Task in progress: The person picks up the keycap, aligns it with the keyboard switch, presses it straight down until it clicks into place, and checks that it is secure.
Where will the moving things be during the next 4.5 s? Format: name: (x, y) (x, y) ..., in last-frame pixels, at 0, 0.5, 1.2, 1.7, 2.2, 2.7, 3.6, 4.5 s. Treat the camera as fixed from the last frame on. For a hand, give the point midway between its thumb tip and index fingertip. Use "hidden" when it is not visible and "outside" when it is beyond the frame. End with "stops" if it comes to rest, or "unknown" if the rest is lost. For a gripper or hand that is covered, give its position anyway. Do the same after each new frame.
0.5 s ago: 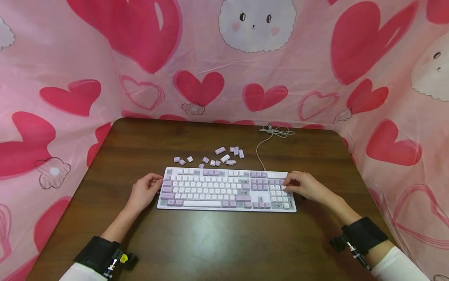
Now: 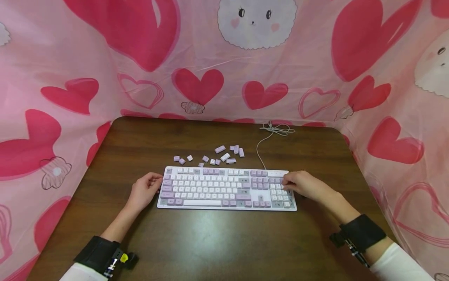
right hand: (285, 190) (284, 190) (285, 189) (285, 192) (283, 191) (282, 190) (276, 183) (230, 158)

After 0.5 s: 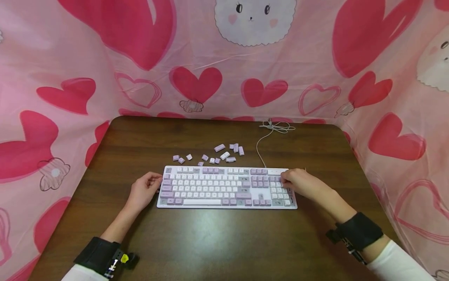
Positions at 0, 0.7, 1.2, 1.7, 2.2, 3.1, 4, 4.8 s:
right hand: (284, 188) (285, 188) (285, 190) (283, 190) (282, 189) (276, 181) (229, 156) (228, 158)

